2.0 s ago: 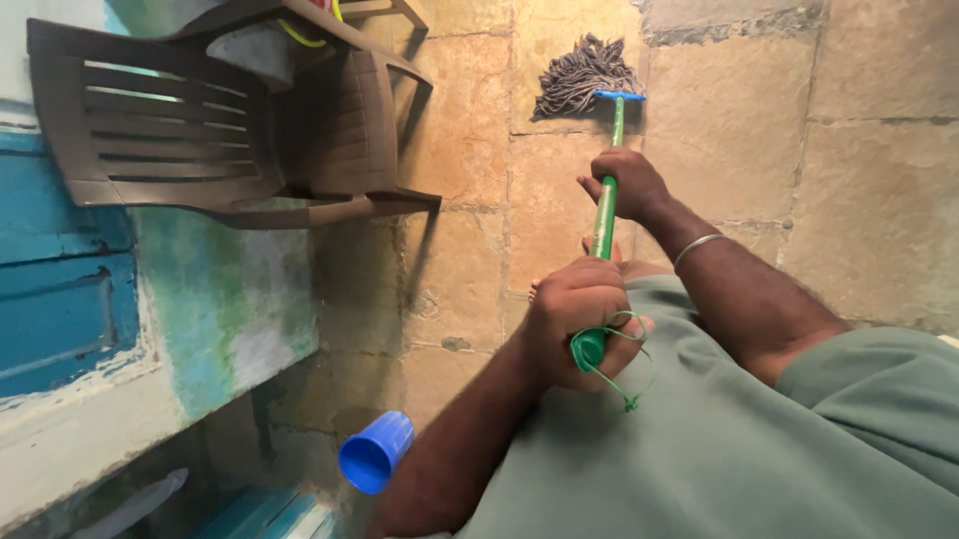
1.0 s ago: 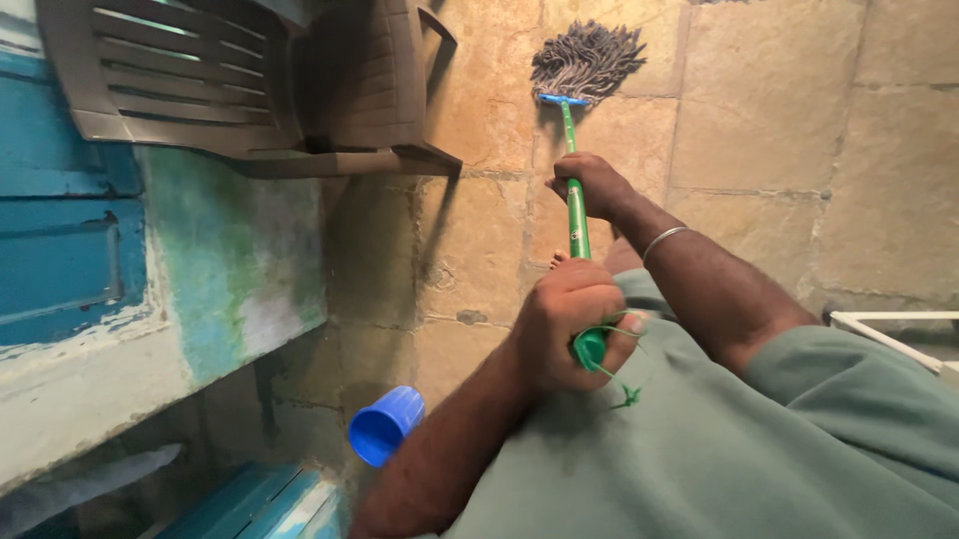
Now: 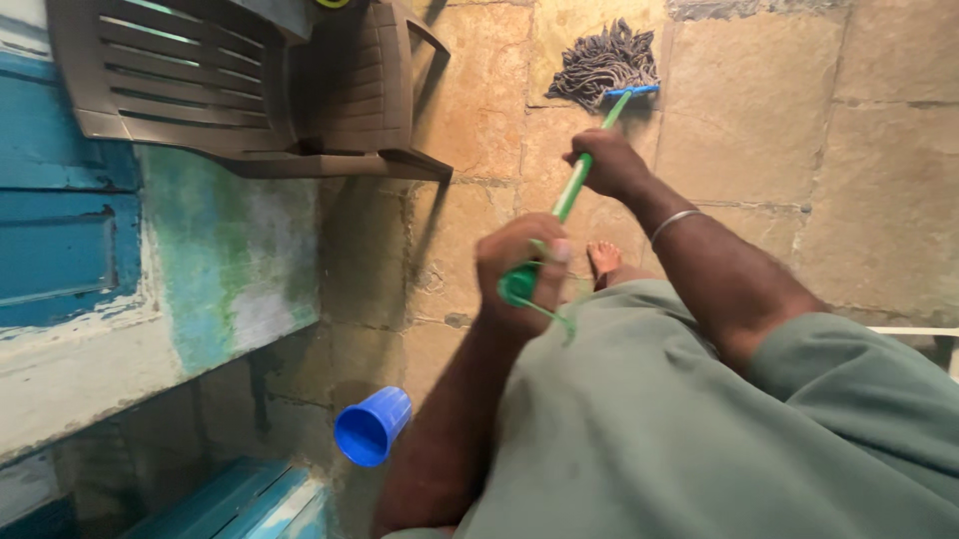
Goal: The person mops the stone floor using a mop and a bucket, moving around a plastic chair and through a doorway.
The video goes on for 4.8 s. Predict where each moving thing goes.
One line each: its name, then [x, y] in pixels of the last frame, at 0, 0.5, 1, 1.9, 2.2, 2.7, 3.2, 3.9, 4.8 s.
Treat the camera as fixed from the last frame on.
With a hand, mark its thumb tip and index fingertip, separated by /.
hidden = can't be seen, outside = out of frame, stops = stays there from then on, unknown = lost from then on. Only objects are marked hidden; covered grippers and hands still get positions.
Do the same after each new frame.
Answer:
string mop with green handle: [608, 123] [542, 130] [582, 121] [585, 130] [533, 148] [592, 182] [590, 222] [460, 239] [631, 248]
left hand: [562, 246]/[554, 265] [534, 284]/[520, 300] [649, 271]/[651, 266] [589, 265]/[563, 289] [565, 305]/[542, 324] [670, 376]/[644, 372] [596, 409]/[577, 408] [443, 427]/[435, 438] [689, 473]/[666, 468]
right hand: [565, 162]/[582, 164] [507, 181]/[526, 177] [554, 167]/[574, 169] [551, 171]/[571, 173] [519, 187]/[539, 185] [585, 205]/[603, 211] [582, 230]/[600, 235] [467, 251]/[484, 249] [607, 251]/[628, 258]

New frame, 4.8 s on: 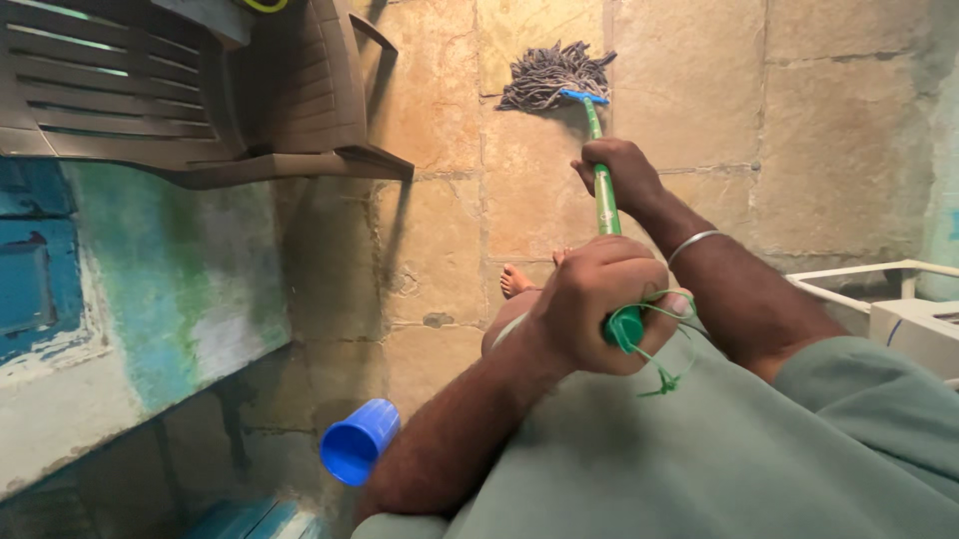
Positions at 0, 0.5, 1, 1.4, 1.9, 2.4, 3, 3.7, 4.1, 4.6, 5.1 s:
string mop with green handle: [595, 130] [525, 143] [521, 157] [569, 169] [511, 229] [420, 250] [576, 233] [529, 261] [514, 273] [597, 287] [549, 331]
left hand: [676, 301]/[653, 301] [558, 289]/[536, 311] [594, 315]/[578, 321] [647, 363]/[626, 360] [495, 406]/[471, 418] [403, 446]/[391, 460] [626, 456]/[599, 458] [582, 459]/[567, 472] [606, 483]/[584, 495] [684, 533]/[670, 532] outside
right hand: [573, 167]/[594, 171] [499, 185]/[518, 184] [509, 198]/[527, 195] [552, 202]/[572, 203] [499, 243]/[517, 245] [429, 264]/[444, 261] [555, 245]/[574, 247] [506, 275]/[523, 271] [504, 288]/[519, 283] [574, 291]/[592, 292] [527, 318]/[544, 320]

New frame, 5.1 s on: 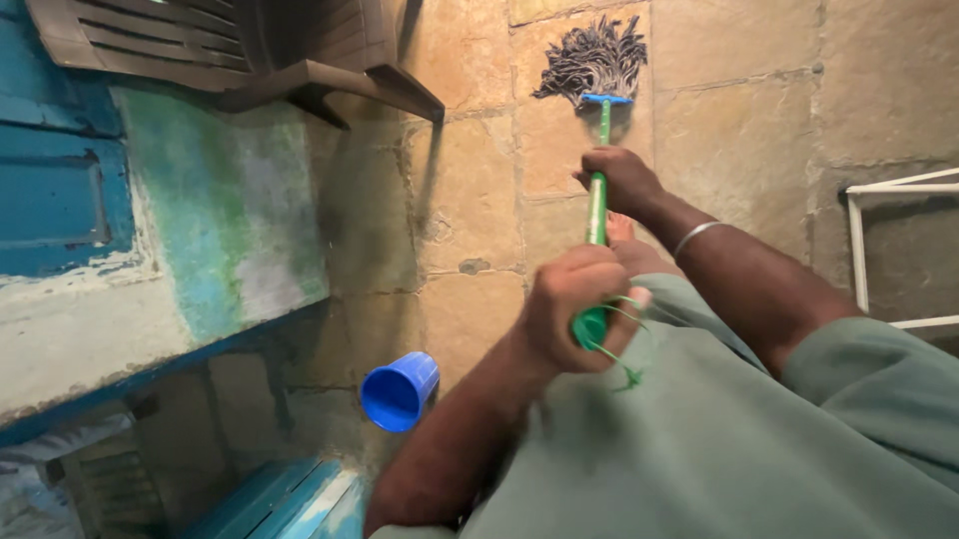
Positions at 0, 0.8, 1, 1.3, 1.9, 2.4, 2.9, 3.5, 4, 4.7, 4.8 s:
string mop with green handle: [604, 138] [568, 175] [613, 167] [660, 170] [563, 180] [552, 180] [550, 189] [554, 231] [506, 282] [482, 317] [471, 323]
left hand: [638, 293]/[613, 304] [634, 329]/[612, 336] [736, 350]/[711, 347] [740, 376]/[723, 369] [570, 356]/[547, 374] [637, 348]/[615, 353] [668, 358]/[646, 356] [687, 411]/[669, 411] [583, 489]/[562, 498] [525, 489]/[507, 488] [498, 506]/[480, 509]
right hand: [574, 178]/[592, 180] [550, 207]/[565, 207] [599, 198]/[615, 203] [632, 200]/[650, 203] [534, 218]/[549, 214] [538, 227]/[553, 218] [546, 226]/[558, 220] [554, 242]/[560, 232] [517, 283]/[521, 273] [489, 282]/[496, 276] [479, 287]/[486, 281]

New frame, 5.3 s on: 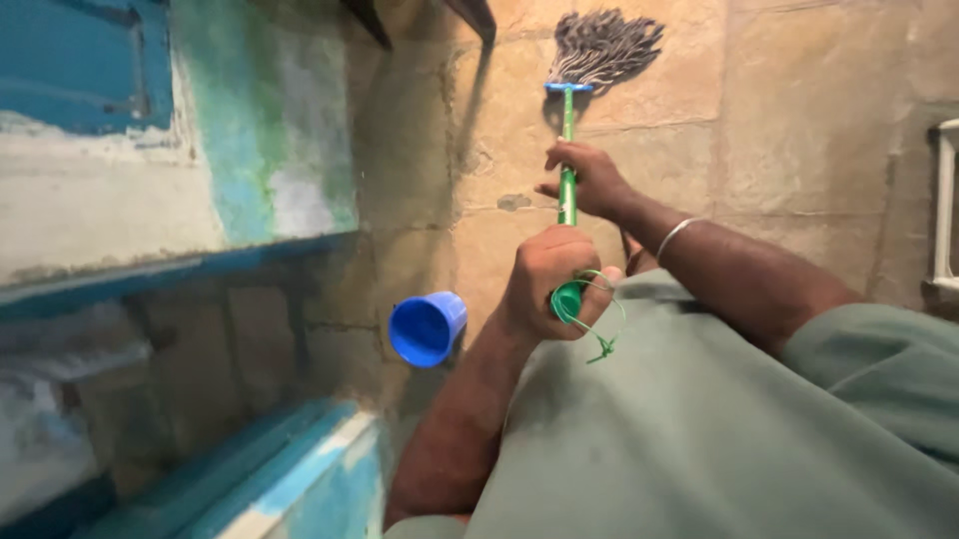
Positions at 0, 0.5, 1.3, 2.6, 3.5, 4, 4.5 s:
string mop with green handle: [568, 133] [493, 187] [500, 213] [306, 243] [391, 247] [353, 260] [449, 273]
left hand: [613, 280]/[586, 288] [524, 351]/[497, 356] [549, 403]/[530, 389] [332, 394]/[313, 394] [384, 436]/[364, 429] [340, 427]/[330, 430] [512, 473]/[509, 454]
right hand: [544, 190]/[555, 167] [491, 221]/[498, 214] [507, 233]/[513, 232] [353, 251]/[353, 251] [442, 252]/[436, 248] [393, 271]/[394, 269] [487, 266]/[486, 262]

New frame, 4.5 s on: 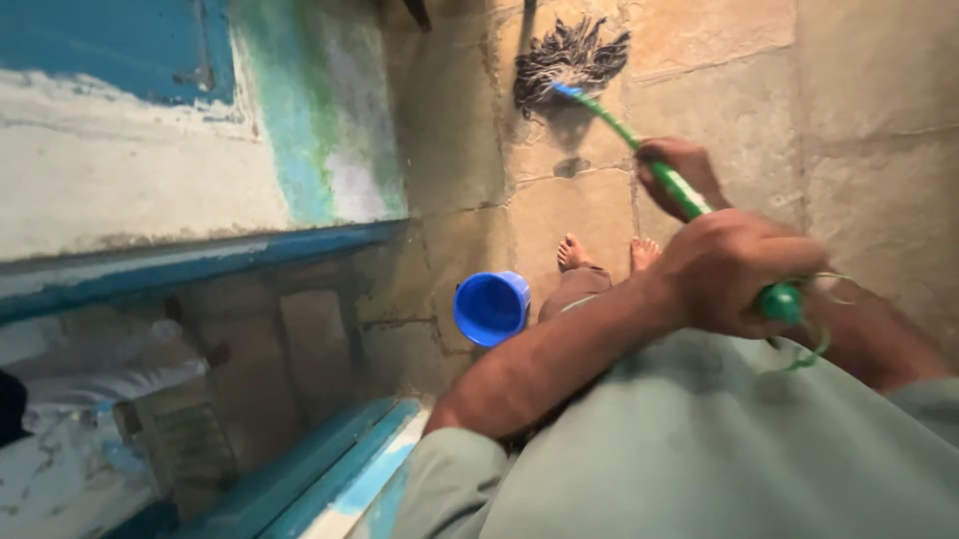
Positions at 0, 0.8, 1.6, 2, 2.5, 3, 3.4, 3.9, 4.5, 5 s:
string mop with green handle: [629, 139] [558, 170] [514, 222] [477, 219] [469, 237] [459, 214] [446, 230] [461, 222] [434, 231] [424, 264]
left hand: [791, 307]/[796, 275] [674, 313]/[646, 322] [632, 356]/[611, 351] [566, 354]/[549, 347] [482, 326]/[469, 333] [519, 338]/[495, 346] [513, 304]/[498, 301] [498, 286]/[491, 279] [505, 348]/[492, 352] [494, 412]/[480, 410]
right hand: [638, 159]/[636, 156] [569, 197]/[567, 186] [542, 234]/[544, 214] [503, 219]/[511, 204] [483, 222]/[480, 212] [485, 234]/[496, 226] [485, 226]/[486, 210] [483, 199]/[473, 199] [486, 232]/[487, 225] [474, 267]/[475, 259]

